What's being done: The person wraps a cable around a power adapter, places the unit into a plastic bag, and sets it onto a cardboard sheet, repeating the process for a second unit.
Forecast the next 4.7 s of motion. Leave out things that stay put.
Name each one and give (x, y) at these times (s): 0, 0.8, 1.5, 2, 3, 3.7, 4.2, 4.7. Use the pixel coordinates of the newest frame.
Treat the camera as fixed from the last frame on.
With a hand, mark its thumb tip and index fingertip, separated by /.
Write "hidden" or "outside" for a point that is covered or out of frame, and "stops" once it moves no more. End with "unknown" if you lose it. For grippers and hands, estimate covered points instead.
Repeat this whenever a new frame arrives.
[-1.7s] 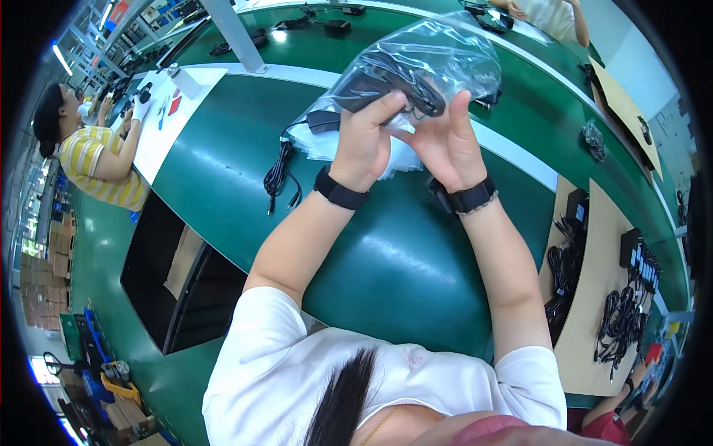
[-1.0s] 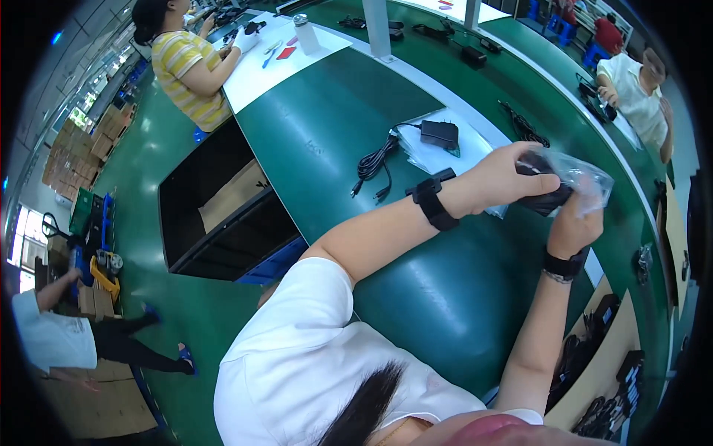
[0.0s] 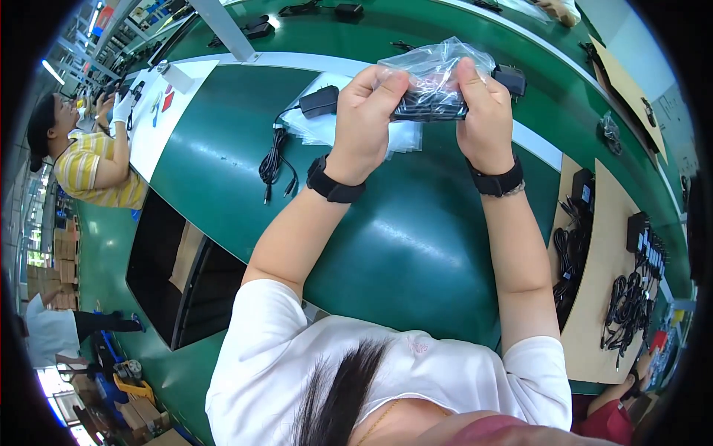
black power adapter in clear plastic bag: (431, 91) (421, 86) (415, 87) (446, 71) (505, 48) stops
black power adapter with bundled cable: (508, 80) (508, 80) (508, 80) (508, 80) (545, 94) (553, 87) (551, 64) (369, 3)
left hand: (401, 74)/(407, 84) (413, 70)/(405, 85) (385, 65)/(373, 63) (321, 159)/(370, 167) (122, 372)/(113, 397) (273, 339)/(301, 311) (286, 298)/(323, 261) (427, 61)/(471, 99)
right hand: (466, 63)/(441, 79) (442, 59)/(417, 72) (431, 86)/(415, 60) (490, 45)/(489, 37) (523, 90)/(525, 99) (608, 34)/(608, 30) (585, 20)/(580, 10) outside

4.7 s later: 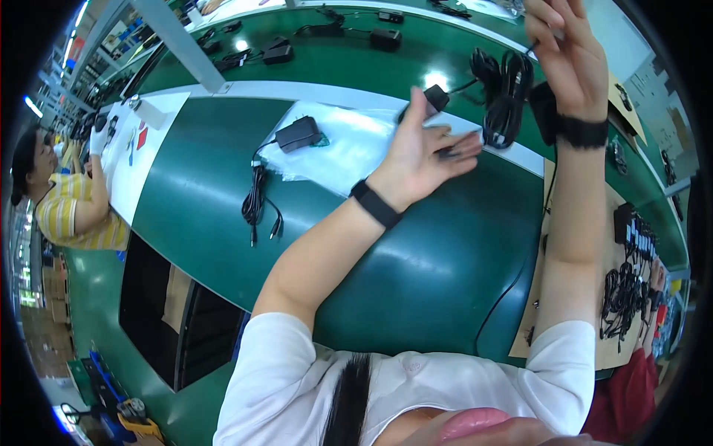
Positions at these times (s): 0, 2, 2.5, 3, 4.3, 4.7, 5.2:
black power adapter with bundled cable: (437, 99) (644, 176) (680, 189) (635, 96) (278, 46) (304, 38) (464, 74)
right hand: (566, 1)/outside (649, 128)/(648, 119) (654, 159)/(654, 158) (651, 129)/(650, 113) (444, 101)/(430, 91) (529, 120)/(488, 132) (512, 77)/(474, 88)

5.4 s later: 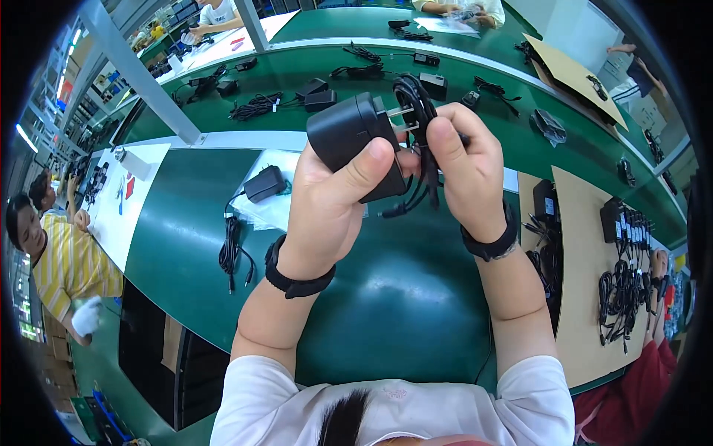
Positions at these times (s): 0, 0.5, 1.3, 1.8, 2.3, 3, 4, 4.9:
black power adapter with bundled cable: (359, 143) (367, 130) (310, 137) (358, 114) (377, 120) (460, 77) (445, 97) (408, 145)
clear plastic bag: hidden hidden hidden hidden hidden (316, 202) (328, 196) (378, 179)
left hand: (380, 140)/(385, 116) (396, 135)/(380, 109) (353, 142)/(303, 109) (380, 137)/(342, 107) (380, 177)/(347, 131) (352, 176)/(329, 143) (336, 179)/(317, 189) (362, 184)/(353, 183)
right hand: (435, 120)/(411, 130) (407, 147)/(411, 116) (400, 159)/(389, 166) (407, 135)/(395, 130) (443, 120)/(411, 112) (485, 89)/(476, 73) (480, 99)/(447, 103) (415, 144)/(412, 138)

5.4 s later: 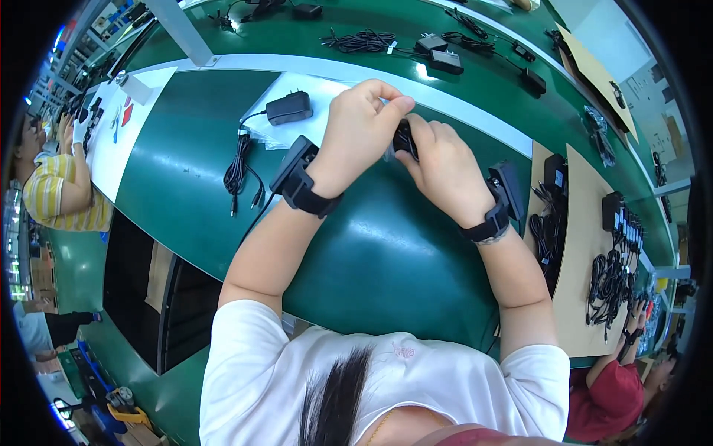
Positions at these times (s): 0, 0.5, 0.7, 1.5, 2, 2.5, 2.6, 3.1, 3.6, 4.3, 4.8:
black power adapter with bundled cable: (404, 136) (439, 110) (452, 90) (398, 48) (424, 32) (386, 82) (374, 73) (383, 87) (369, 89) (354, 83) (379, 83)
clear plastic bag: (390, 143) (429, 66) (427, 46) (374, 27) (421, 21) (389, 77) (390, 80) (398, 88) (387, 88) (382, 72) (416, 63)
left hand: (409, 103)/(403, 105) (418, 126)/(414, 125) (427, 117)/(425, 114) (402, 119)/(416, 121) (430, 102)/(438, 91) (379, 61)/(387, 53) (368, 79)/(395, 72) (368, 62)/(360, 46) (400, 85)/(398, 70) (367, 70)/(366, 58) (394, 79)/(388, 59)
right hand: (410, 154)/(416, 124) (446, 97)/(432, 93) (445, 92)/(444, 77) (407, 86)/(418, 62) (431, 56)/(445, 17) (407, 91)/(404, 64) (400, 89)/(401, 64) (402, 90)/(398, 70) (399, 96)/(406, 66) (448, 68)/(440, 68) (441, 66)/(408, 58)

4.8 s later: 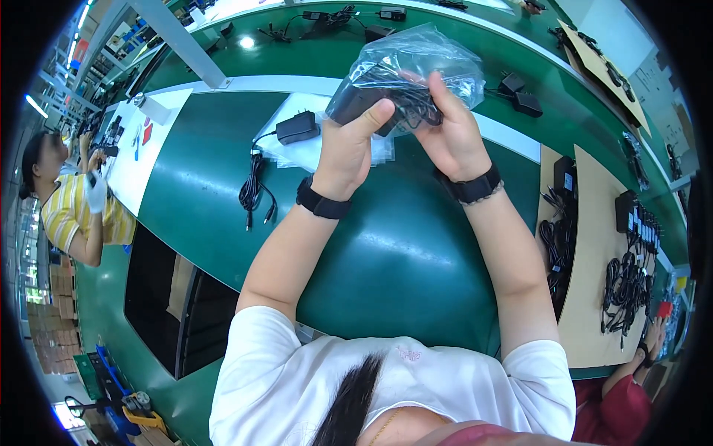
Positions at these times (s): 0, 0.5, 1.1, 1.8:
black power adapter with bundled cable: (373, 103) (404, 112) (387, 141) (345, 124)
clear plastic bag: (407, 80) (420, 96) (384, 121) (347, 119)
left hand: (385, 99)/(380, 78) (398, 110)/(381, 76) (368, 93)/(370, 121) (328, 92)/(340, 91)
right hand: (432, 80)/(402, 74) (434, 95)/(427, 87) (408, 99)/(381, 122) (373, 123)/(373, 123)

